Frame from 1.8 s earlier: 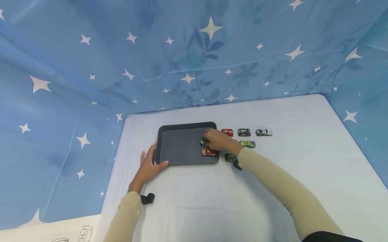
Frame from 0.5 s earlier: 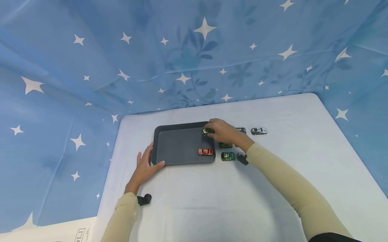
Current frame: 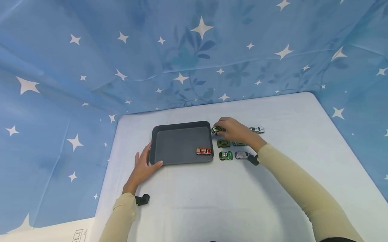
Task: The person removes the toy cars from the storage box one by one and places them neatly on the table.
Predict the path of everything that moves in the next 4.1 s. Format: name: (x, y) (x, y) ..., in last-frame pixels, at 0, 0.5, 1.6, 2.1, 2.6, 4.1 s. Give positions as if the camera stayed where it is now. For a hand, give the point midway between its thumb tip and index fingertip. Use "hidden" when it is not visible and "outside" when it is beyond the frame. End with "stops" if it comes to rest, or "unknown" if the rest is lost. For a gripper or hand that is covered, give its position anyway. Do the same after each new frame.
green patterned toy car: (219, 130) (233, 130) (259, 137) (263, 140) (261, 140) hidden
right hand: (218, 131) (232, 132) (260, 138) (264, 141) (263, 142) (237, 129)

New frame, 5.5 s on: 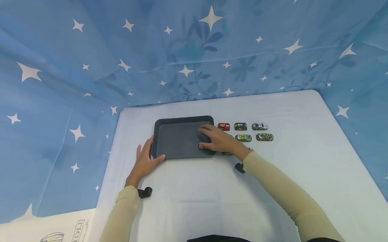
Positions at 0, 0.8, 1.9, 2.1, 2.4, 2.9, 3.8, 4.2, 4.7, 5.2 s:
orange-red toy car: (205, 146) (205, 145) (201, 142) (204, 140) (208, 138) (220, 136) (244, 138) (254, 141) (266, 146) (268, 149)
right hand: (202, 138) (204, 146) (201, 144) (204, 142) (209, 139) (220, 137) (244, 140) (254, 143) (266, 147) (269, 151)

